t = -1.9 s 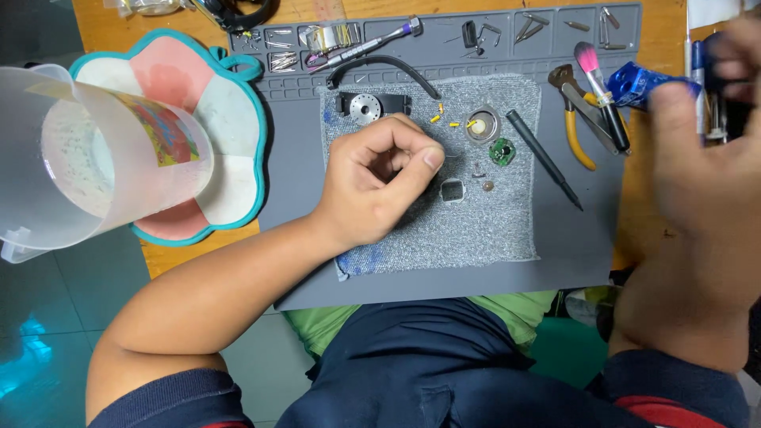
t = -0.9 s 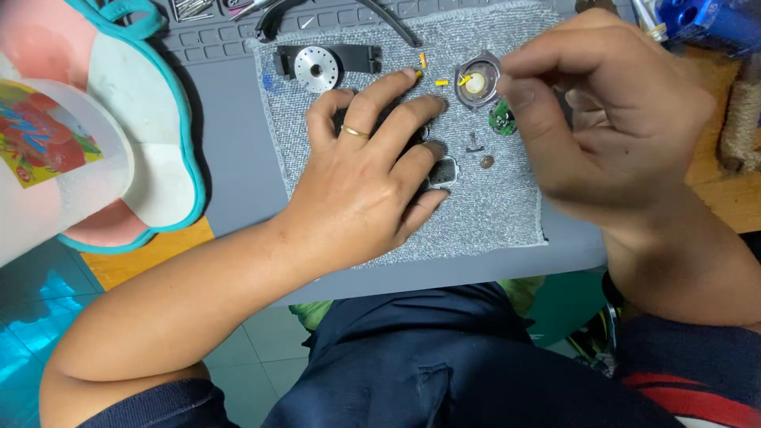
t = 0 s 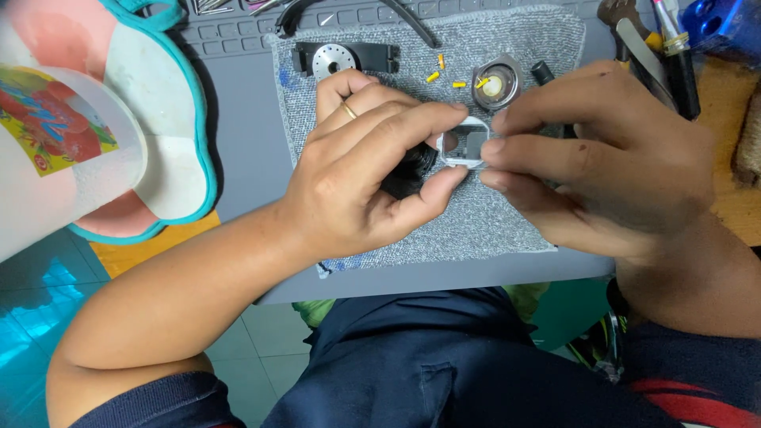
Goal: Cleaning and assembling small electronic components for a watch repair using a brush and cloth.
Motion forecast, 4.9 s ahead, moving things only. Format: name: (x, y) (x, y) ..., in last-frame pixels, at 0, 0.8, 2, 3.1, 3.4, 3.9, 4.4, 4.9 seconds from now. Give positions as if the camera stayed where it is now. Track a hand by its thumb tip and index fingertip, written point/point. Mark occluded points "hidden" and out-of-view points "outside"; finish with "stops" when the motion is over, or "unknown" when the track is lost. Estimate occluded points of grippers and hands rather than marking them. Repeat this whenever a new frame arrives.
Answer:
small LCD screen in white frame: (464, 143) (472, 147) (467, 145) (479, 159) (477, 161) (476, 160) (472, 146) (468, 152)
left hand: (465, 168)/(456, 118) (463, 176)/(464, 121) (459, 174)/(460, 113) (471, 187)/(474, 139) (472, 190)/(477, 143) (471, 189)/(473, 140) (466, 179)/(463, 120) (432, 175)/(432, 87)
right hand: (485, 162)/(488, 155) (478, 172)/(483, 170) (474, 164)/(476, 158) (485, 161)/(491, 122) (483, 157)/(491, 131) (482, 158)/(489, 130) (480, 162)/(510, 107) (478, 163)/(489, 115)

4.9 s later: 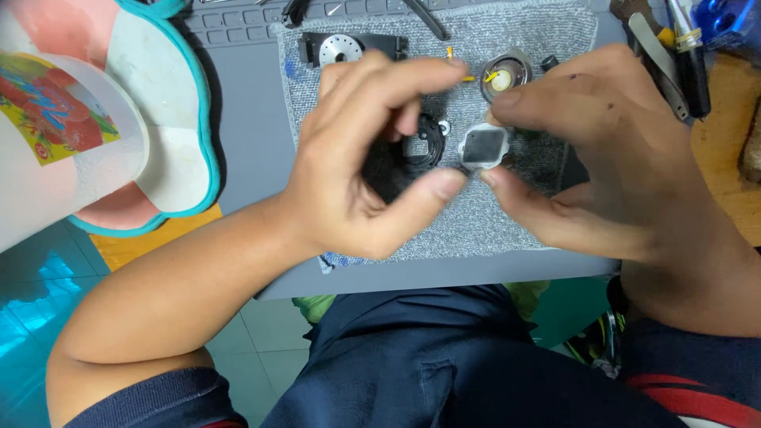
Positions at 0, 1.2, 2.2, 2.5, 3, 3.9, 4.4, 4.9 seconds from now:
small LCD screen in white frame: (483, 146) (464, 166) stops
round green circuit board: (531, 121) (531, 121) (543, 111) (560, 78) (517, 115) (471, 134) (457, 124) (472, 111)
left hand: (446, 169)/(447, 79) (373, 117)/(417, 135) (396, 114)/(403, 66) (410, 113)/(420, 85) (484, 166)/(486, 89) (488, 157)/(465, 111) (478, 151)/(441, 100) (474, 136)/(479, 71)
right hand: (489, 159)/(503, 109) (548, 100)/(583, 78) (544, 132)/(566, 91) (581, 80)/(565, 68) (534, 111)/(522, 82) (572, 71)/(560, 37) (550, 76)/(550, 64) (499, 148)/(518, 133)

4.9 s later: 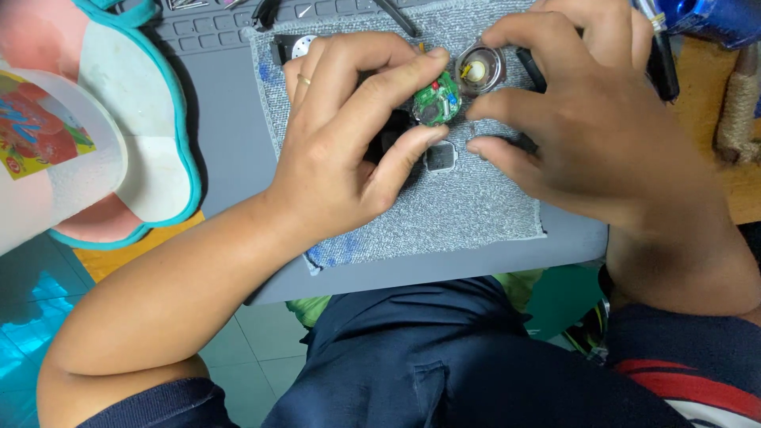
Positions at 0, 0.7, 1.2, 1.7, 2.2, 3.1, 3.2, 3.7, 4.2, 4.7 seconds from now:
round green circuit board: (436, 101) (458, 128) (451, 124) (445, 120) stops
dark navy cleaning cloth: hidden hidden hidden hidden outside (530, 61) (459, 95) (483, 170) (516, 159) (503, 171)
tiny metal clip: (474, 137) (474, 137) (475, 124) hidden hidden (420, 189) hidden hidden hidden hidden
left hand: (440, 126)/(440, 61) (460, 139)/(469, 84) (469, 132)/(462, 124) (449, 133)/(442, 132) (415, 144)/(419, 147) (396, 195)/(404, 173) (420, 208)/(425, 189) (426, 213)/(441, 189) (420, 205)/(439, 188) (418, 201)/(437, 178)
right hand: (474, 139)/(490, 123) (511, 94)/(517, 96) (494, 106)/(489, 117) outside outside (581, 127)/(607, 84) (503, 202)/(509, 170) (513, 180)/(526, 144) (563, 146)/(525, 133) (520, 184)/(553, 146)

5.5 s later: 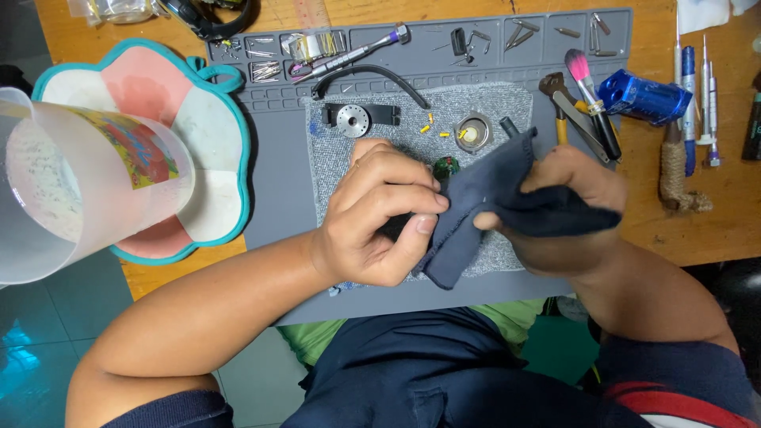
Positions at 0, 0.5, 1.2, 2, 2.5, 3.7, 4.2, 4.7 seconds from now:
dark navy cleaning cloth: (499, 202) (499, 203) (484, 191) (480, 190) (483, 191) (638, 198) (630, 188) (606, 158)
tiny metal clip: hidden hidden hidden (450, 204) (447, 206) (418, 178) (431, 174) (405, 149)
left hand: (426, 212)/(440, 200) (427, 222)/(443, 208) (448, 227)/(451, 205) (440, 202)/(441, 202) (435, 200)/(438, 205) (399, 175)/(402, 176) (413, 170)/(415, 171) (386, 150)/(389, 149)
right hand: (479, 223)/(535, 206) (468, 232)/(522, 219) (485, 218)/(493, 212) (495, 228)/(487, 220) (475, 231)/(486, 219) (703, 226)/(729, 230) unknown

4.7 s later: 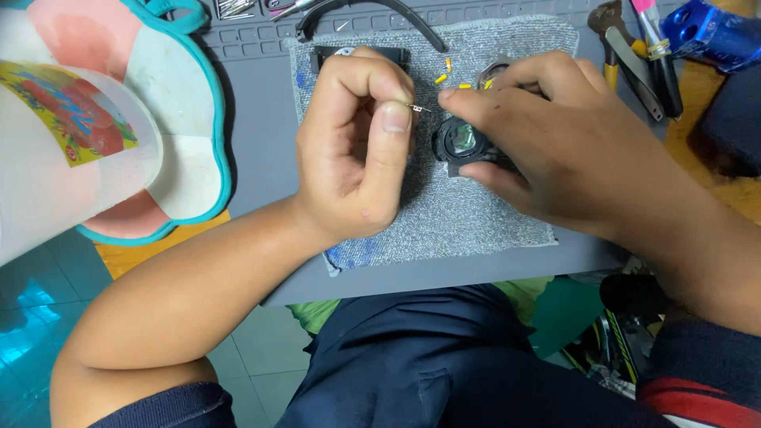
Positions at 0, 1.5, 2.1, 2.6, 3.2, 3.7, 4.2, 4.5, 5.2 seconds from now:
black watch case: (464, 140) (393, 113) stops
tiny metal clip: (420, 108) hidden hidden (494, 158) hidden hidden (485, 164) (482, 164) (475, 165)
left hand: (394, 110)/(397, 108) (463, 160)/(469, 158) (486, 172)/(492, 129) (490, 166)/(489, 148) (486, 172)/(496, 154) (493, 174)/(494, 159) (484, 169)/(491, 138) (472, 153)/(483, 156) (465, 150)/(464, 165)
right hand: (476, 173)/(451, 97) (477, 160)/(476, 148) (497, 156)/(522, 101) (517, 147)/(518, 94) (499, 169)/(505, 99) (500, 178)/(518, 120) (499, 167)/(529, 104) (493, 167)/(521, 107) (473, 174)/(472, 153)

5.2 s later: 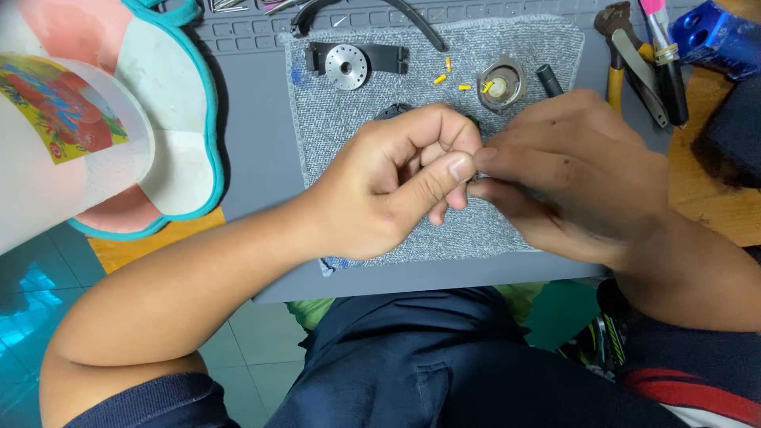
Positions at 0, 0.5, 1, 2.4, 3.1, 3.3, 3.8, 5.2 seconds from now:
tiny metal clip: (476, 176) (496, 153) (474, 147) hidden hidden hidden hidden hidden
left hand: (465, 162)/(464, 175) (444, 144)/(470, 126) (461, 181)/(443, 138) (456, 166)/(438, 145) (454, 165)/(438, 146) (439, 158)/(440, 136) (437, 171)/(433, 149) (503, 188)/(500, 160)
right hand: (473, 184)/(473, 163) (503, 153)/(509, 135) (481, 166)/(481, 152) (478, 164)/(482, 147) (494, 139)/(495, 141) (488, 145)/(499, 146) (503, 151)/(511, 153) unknown

